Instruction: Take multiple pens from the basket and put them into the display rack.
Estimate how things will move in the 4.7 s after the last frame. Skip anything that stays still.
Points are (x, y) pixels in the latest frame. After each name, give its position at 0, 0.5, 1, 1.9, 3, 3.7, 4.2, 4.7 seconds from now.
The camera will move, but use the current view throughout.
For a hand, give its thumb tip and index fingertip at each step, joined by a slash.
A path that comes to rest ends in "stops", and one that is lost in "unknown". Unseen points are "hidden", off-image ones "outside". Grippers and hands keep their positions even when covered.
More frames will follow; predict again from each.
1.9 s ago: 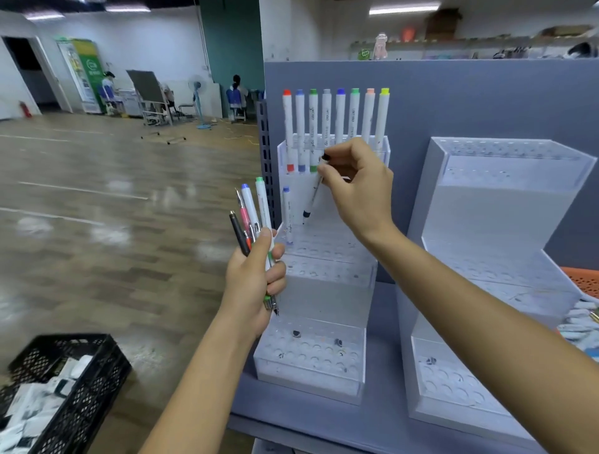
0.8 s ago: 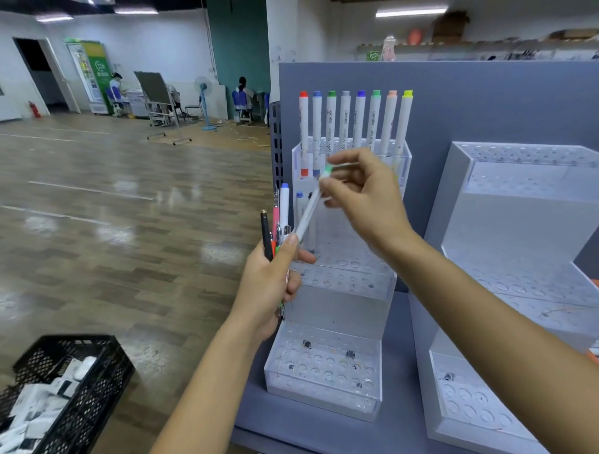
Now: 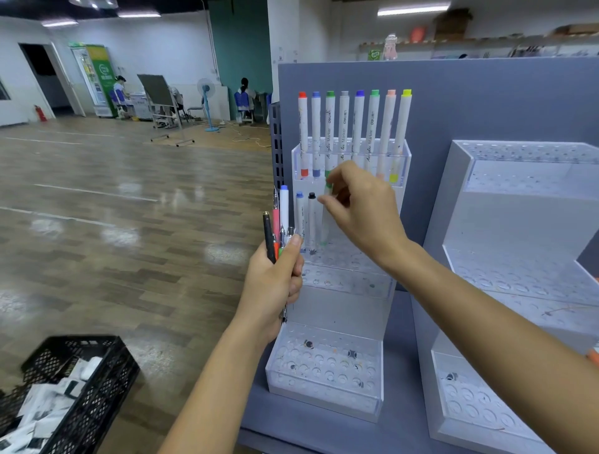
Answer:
white marker with blue cap: (285, 215) (298, 219) (352, 177) (335, 226) stops
white pen with silver trim: (290, 234) hidden hidden (296, 249) (517, 286) hidden hidden hidden
green pen with silver trim: hidden hidden (284, 294) (287, 280) (415, 320) (431, 310) (463, 356) (436, 320)
pink pen with silver trim: (276, 225) (290, 223) (283, 215) (283, 219) (415, 261) (420, 294) (466, 310) (412, 291)
red-orange pen with silver trim: (277, 251) hidden hidden hidden hidden hidden (442, 342) (417, 351)
black pen with gold trim: (270, 242) (276, 243) (270, 233) (275, 232) (398, 277) (403, 313) (434, 327) (399, 303)
left hand: (296, 234)/(301, 241) (299, 236)/(307, 247) (293, 226)/(307, 238) (300, 233)/(311, 242) (423, 276)/(438, 294) (428, 312)/(445, 322) (470, 332)/(477, 378) (430, 307)/(457, 322)
right hand: (322, 192)/(331, 181) (322, 186)/(317, 171) (370, 154)/(372, 136) (332, 199)/(336, 192) (557, 256)/(582, 236) (456, 335)/(461, 333) (465, 335)/(464, 322) (468, 360)/(434, 339)

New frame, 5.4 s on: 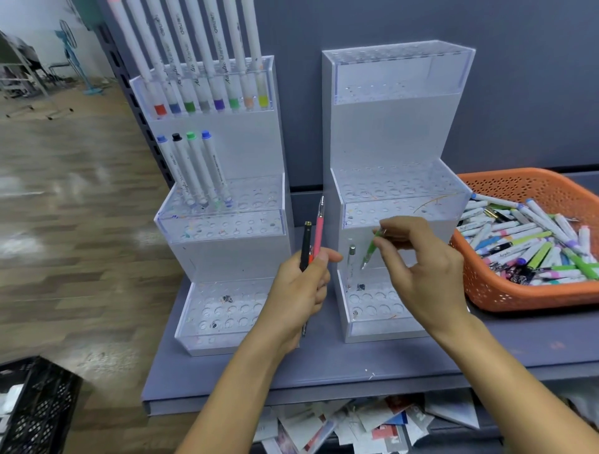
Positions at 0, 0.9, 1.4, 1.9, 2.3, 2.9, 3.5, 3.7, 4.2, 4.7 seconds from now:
green pen with silver trim: (372, 249) (360, 268) stops
pink pen with silver trim: (318, 234) (324, 239) (376, 232) (408, 227) (377, 258) (372, 268) stops
red-orange pen with silver trim: (311, 261) (312, 265) (317, 270) (321, 274) (326, 253) (330, 248) (402, 239) (427, 233) (386, 271) (386, 269)
black pen with gold trim: (305, 250) (306, 257) (341, 262) (321, 242) (321, 245) (322, 243) (350, 242) (351, 239) (359, 242) (399, 254)
left hand: (324, 250)/(340, 260) (329, 254)/(349, 264) (363, 264)/(363, 307) (333, 259)/(353, 266) (335, 248)/(353, 256) (330, 255)/(349, 258) (359, 255)/(379, 259) (351, 248)/(371, 256) (354, 255)/(378, 260) (394, 273)/(404, 264)
right hand: (382, 235)/(388, 224) (369, 247)/(367, 236) (367, 252)/(356, 249) (405, 240)/(426, 192) (378, 267)/(382, 234) (379, 259)/(374, 242) (418, 225)/(440, 199) (440, 219)/(460, 196) (391, 261)/(393, 245) (411, 241)/(422, 207)

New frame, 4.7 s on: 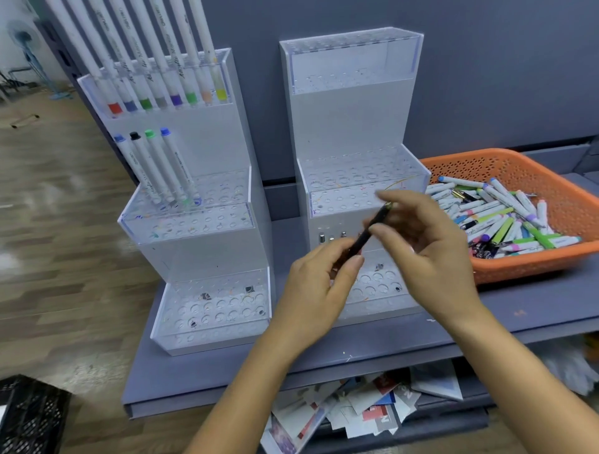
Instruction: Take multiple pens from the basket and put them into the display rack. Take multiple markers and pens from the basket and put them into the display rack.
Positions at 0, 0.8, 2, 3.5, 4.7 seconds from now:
black pen with gold trim: (363, 238) (368, 252) stops
white marker with purple cap: hidden hidden hidden (473, 186) (448, 200)
left hand: (360, 256)/(370, 247) (335, 278)/(332, 272) (502, 238)/(498, 225) (475, 196)/(478, 198) (457, 178)/(466, 188)
right hand: (372, 223)/(378, 190) (370, 246)/(367, 226) (576, 224)/(559, 215) (504, 184)/(491, 179) (488, 203)/(500, 211)

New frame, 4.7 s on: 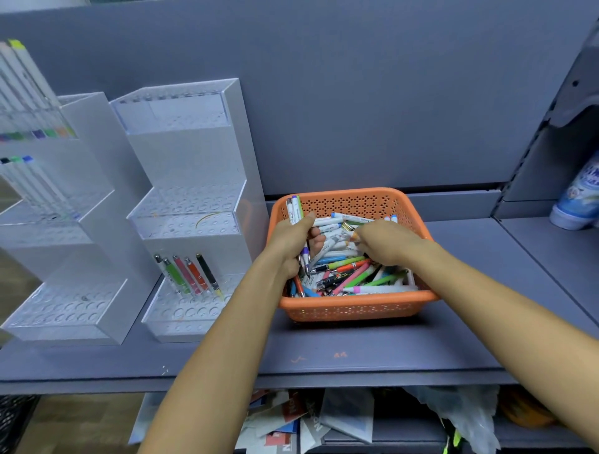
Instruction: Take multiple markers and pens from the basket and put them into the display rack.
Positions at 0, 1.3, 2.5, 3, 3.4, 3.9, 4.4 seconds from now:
white marker with orange cap: hidden (233, 241) (28, 155) (53, 188) (54, 185) stops
white marker with pink cap: hidden (230, 236) outside (5, 227) (16, 219) (52, 141) (55, 156)
lime green pen: (299, 210) (204, 199) outside outside outside outside outside
white marker with purple cap: (301, 234) (196, 209) outside outside outside outside outside
white pen with silver trim: hidden (185, 210) outside outside outside outside outside
left hand: (314, 214)/(318, 225) (222, 199)/(234, 200) outside outside outside/(5, 189) outside outside/(14, 196)
right hand: (361, 240)/(366, 250) (223, 228)/(232, 197) (24, 137)/(16, 115) (44, 164)/(43, 152) outside (33, 115)/(23, 96) (29, 134)/(27, 116)

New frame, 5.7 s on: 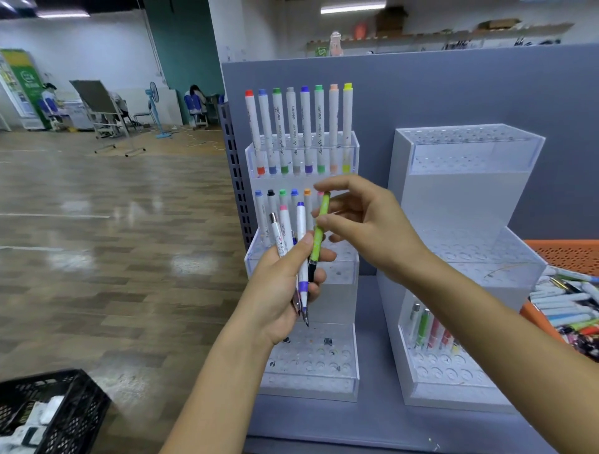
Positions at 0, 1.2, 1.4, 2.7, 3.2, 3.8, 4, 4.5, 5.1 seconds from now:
lime green pen: (318, 236) (499, 314) (485, 320) hidden hidden hidden hidden hidden (478, 327)
white marker with purple cap: (302, 256) (426, 286) (425, 288) (413, 273) (377, 196) (333, 209) (334, 221) stops
navy blue pen with silver trim: hidden hidden hidden (392, 268) (319, 252) (306, 243) (301, 237) (322, 238) (437, 246)
white pen with silver trim: (280, 242) (410, 271) (408, 273) (388, 273) (308, 243) (285, 240) (280, 237) (298, 234) (374, 252)
white marker with light pink cap: (287, 232) (420, 264) (418, 266) (397, 268) (318, 260) (295, 241) (287, 226) (307, 219) (391, 237)
left hand: (314, 231)/(326, 232) (437, 279)/(453, 287) (434, 284)/(455, 288) (414, 270)/(438, 285) (332, 235)/(353, 255) (306, 240)/(322, 236) (300, 226)/(318, 222) (316, 226)/(337, 237) (387, 244)/(409, 266)
right hand: (317, 219)/(312, 188) (509, 299)/(515, 275) (489, 310)/(492, 287) (472, 279)/(471, 250) (387, 181)/(406, 148) (328, 201)/(332, 179) (333, 196)/(334, 186) (325, 218)/(326, 193) (461, 228)/(479, 203)

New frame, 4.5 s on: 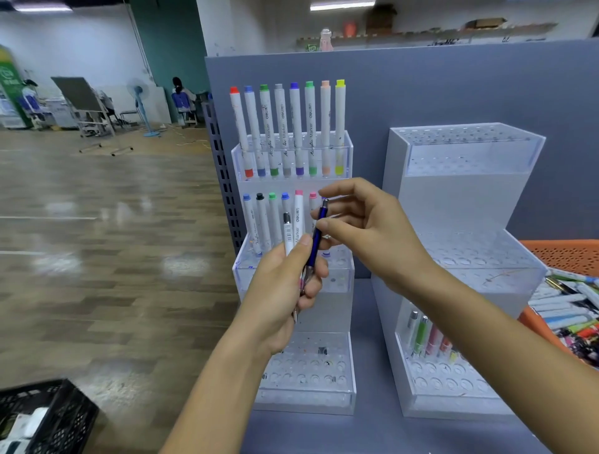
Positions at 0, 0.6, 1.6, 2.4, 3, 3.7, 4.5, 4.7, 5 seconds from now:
navy blue pen with silver trim: (314, 243) (434, 250) (491, 318) (474, 340) (474, 340) (474, 340) (474, 340) hidden hidden
white pen with silver trim: (289, 241) (370, 259) (451, 313) (506, 320) (515, 322) hidden hidden hidden hidden
white marker with light pink cap: (299, 225) (388, 243) (444, 279) (483, 292) (428, 274) (427, 263) (348, 197) (343, 203) (337, 220)
left hand: (309, 233)/(331, 244) (383, 251)/(407, 273) (443, 302)/(465, 323) (480, 320)/(504, 327) (428, 293)/(447, 300) (426, 284)/(438, 289) (293, 274)/(285, 258) stops
right hand: (318, 223)/(318, 197) (462, 234)/(482, 208) (513, 306)/(520, 287) (507, 314)/(534, 291) (522, 316)/(523, 291) (438, 276)/(452, 234) (347, 193)/(350, 157) (341, 197)/(342, 161) (334, 194)/(336, 179)

